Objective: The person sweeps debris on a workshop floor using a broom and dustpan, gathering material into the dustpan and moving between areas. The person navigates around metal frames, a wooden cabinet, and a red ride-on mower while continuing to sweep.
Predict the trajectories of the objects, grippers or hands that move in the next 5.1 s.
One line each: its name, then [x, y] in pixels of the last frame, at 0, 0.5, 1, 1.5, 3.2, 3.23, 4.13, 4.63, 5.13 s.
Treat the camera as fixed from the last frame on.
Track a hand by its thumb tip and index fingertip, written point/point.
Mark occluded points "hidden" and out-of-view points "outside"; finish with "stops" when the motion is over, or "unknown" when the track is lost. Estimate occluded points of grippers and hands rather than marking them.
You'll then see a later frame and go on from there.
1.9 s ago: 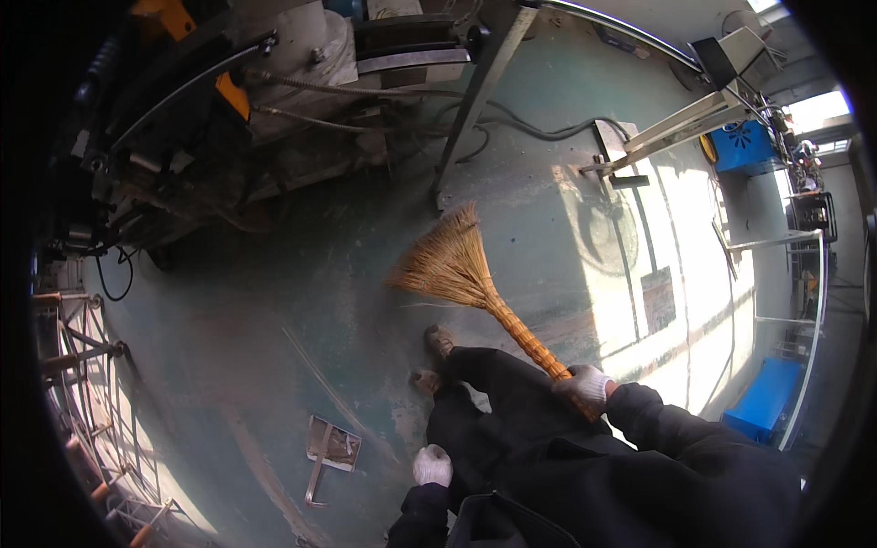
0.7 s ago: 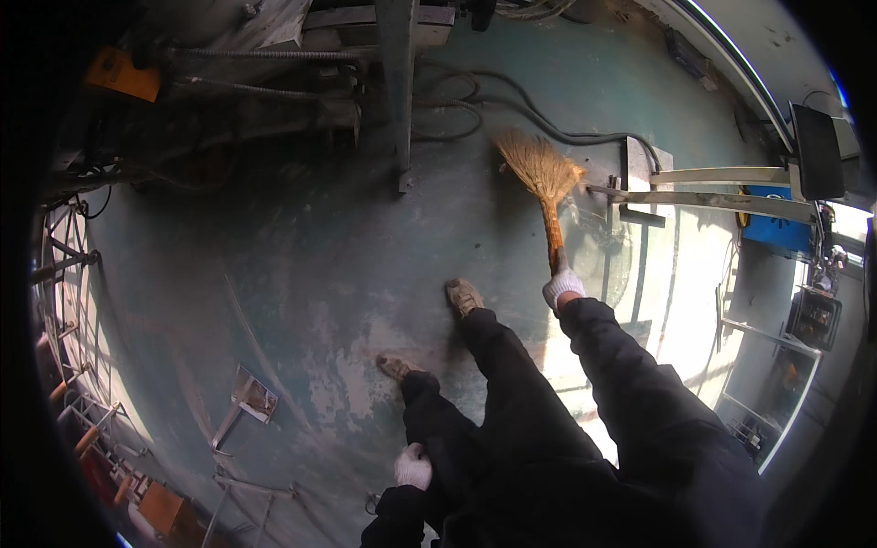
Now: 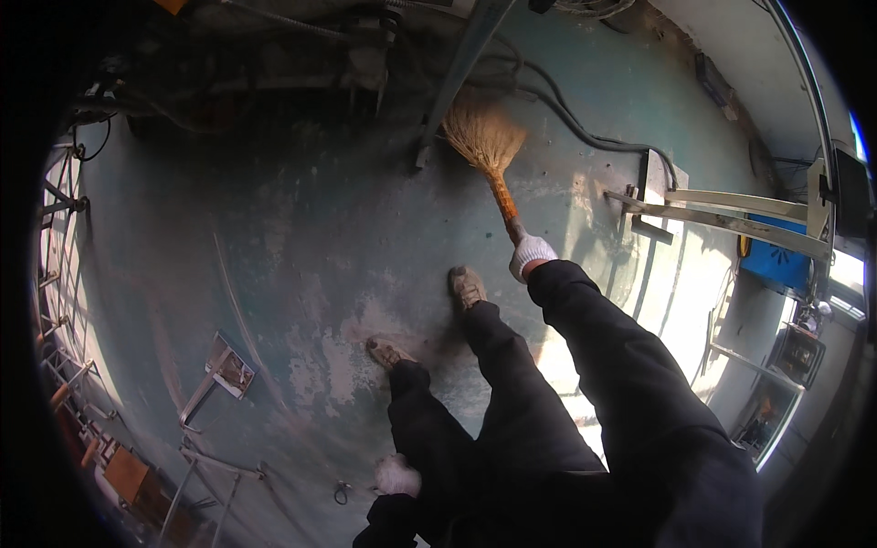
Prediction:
straw broom: [495, 173] [529, 176] [509, 153] [487, 140] [384, 189] [392, 189] [383, 224] [390, 240] [398, 233]
left hand: [403, 468]/[403, 466] [408, 462]/[405, 459] [419, 458]/[418, 456] [420, 452]/[416, 450] [409, 460]/[408, 460] [409, 460]/[408, 460] [403, 453]/[400, 452] stops
right hand: [518, 250]/[516, 225] [577, 274]/[570, 234] [584, 215]/[575, 204] [567, 204]/[545, 181] [453, 246]/[452, 221] [454, 242]/[455, 225] [471, 289]/[475, 269] [455, 303]/[463, 287] [448, 297]/[455, 288]

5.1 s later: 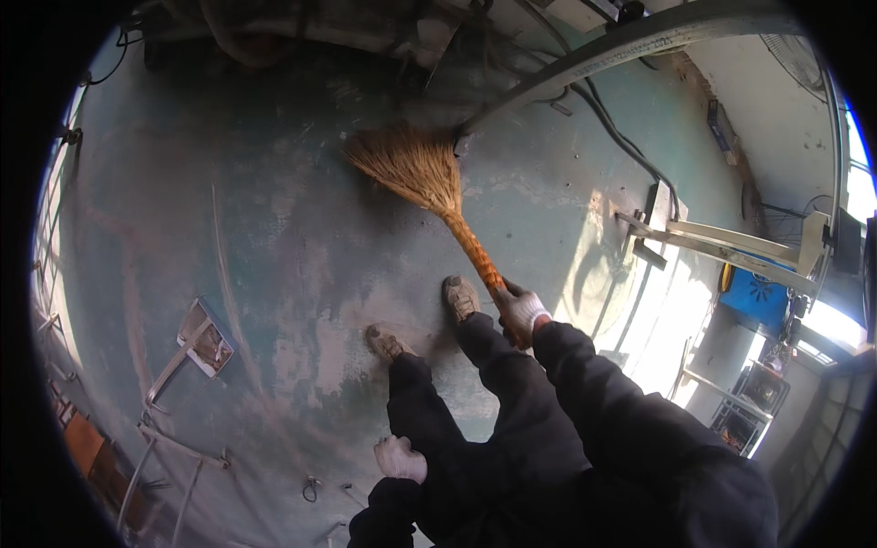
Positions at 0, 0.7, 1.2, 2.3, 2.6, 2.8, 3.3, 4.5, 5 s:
straw broom: [449, 214] [456, 211] [451, 185] [452, 174] [447, 219] [458, 182] [453, 206] [469, 155] [468, 157]
right hand: [497, 286]/[498, 279] [504, 302]/[502, 298] [492, 278]/[492, 270] [494, 268]/[499, 259] [505, 324]/[512, 299] [496, 276]/[501, 261] [504, 295]/[509, 274] [531, 233]/[534, 221] [526, 239]/[531, 224]

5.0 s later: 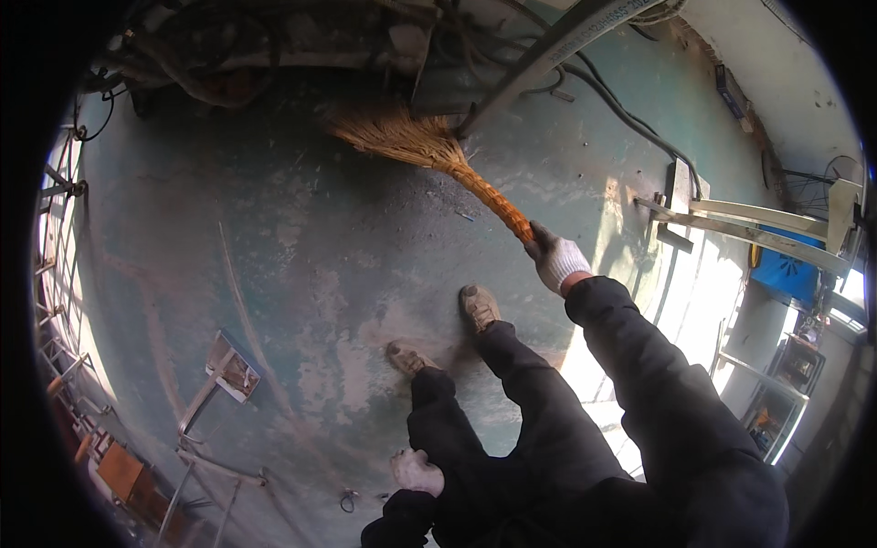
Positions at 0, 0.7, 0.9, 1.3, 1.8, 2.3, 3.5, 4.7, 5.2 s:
straw broom: [458, 167] [440, 259] [487, 289] [551, 260] [533, 284] [456, 345] [556, 285] [405, 368] [415, 304]
left hand: [426, 467]/[423, 466] [427, 465]/[424, 465] [427, 463]/[424, 462] [413, 463]/[411, 463] [267, 487]/[271, 485] [193, 444]/[199, 445] [198, 432]/[199, 435] [194, 423]/[202, 427] [198, 433]/[198, 431]
right hand: [530, 249]/[536, 231] [493, 356]/[494, 340] [564, 409]/[573, 381] [531, 340]/[542, 326] [523, 383]/[529, 364] [436, 450]/[457, 429] [521, 341]/[528, 334] [372, 453]/[387, 447] [400, 383]/[408, 383]

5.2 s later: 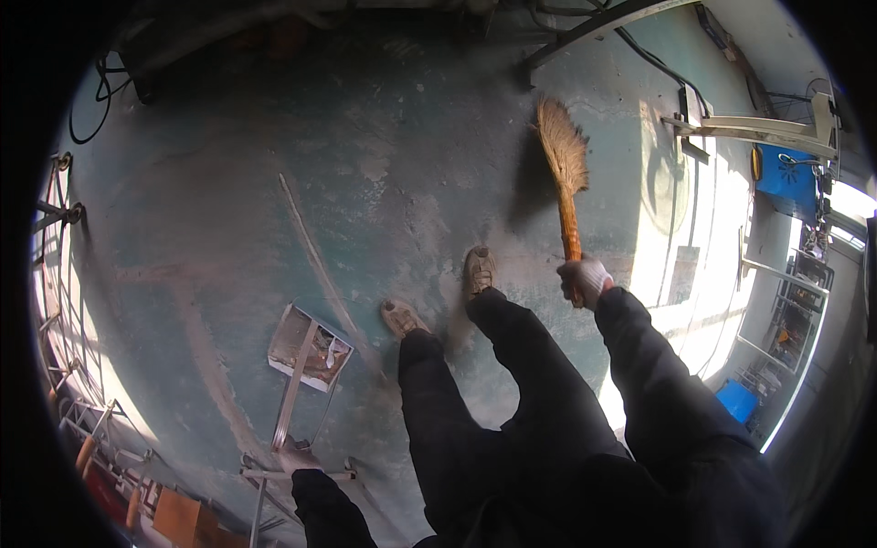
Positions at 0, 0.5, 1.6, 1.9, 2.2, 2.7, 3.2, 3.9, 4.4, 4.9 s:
straw broom: [566, 189] [591, 187] [538, 212] [452, 296] [493, 247] [533, 313] [595, 180] [611, 158] [539, 167] [627, 135]
long-handled metal dustpan: [308, 352] [317, 392] [509, 421] [535, 396] [551, 383] [559, 369] [565, 379] [559, 354] [576, 312] [582, 284]
left hand: [287, 434]/[285, 433] [320, 495]/[317, 492] [561, 491]/[548, 493] [589, 478]/[581, 478] [619, 463]/[614, 465] [623, 451]/[617, 453] [624, 449]/[613, 449] [630, 441]/[622, 444] [641, 414]/[631, 418] [654, 394]/[641, 400]
right hand: [564, 270]/[568, 271] [645, 312]/[651, 282] [640, 227]/[621, 198] [572, 275]/[546, 250] [572, 217]/[558, 202] [631, 265]/[606, 251] [672, 172]/[655, 155] [680, 139]/[663, 127] [628, 167]/[607, 151] [701, 180]/[687, 164]

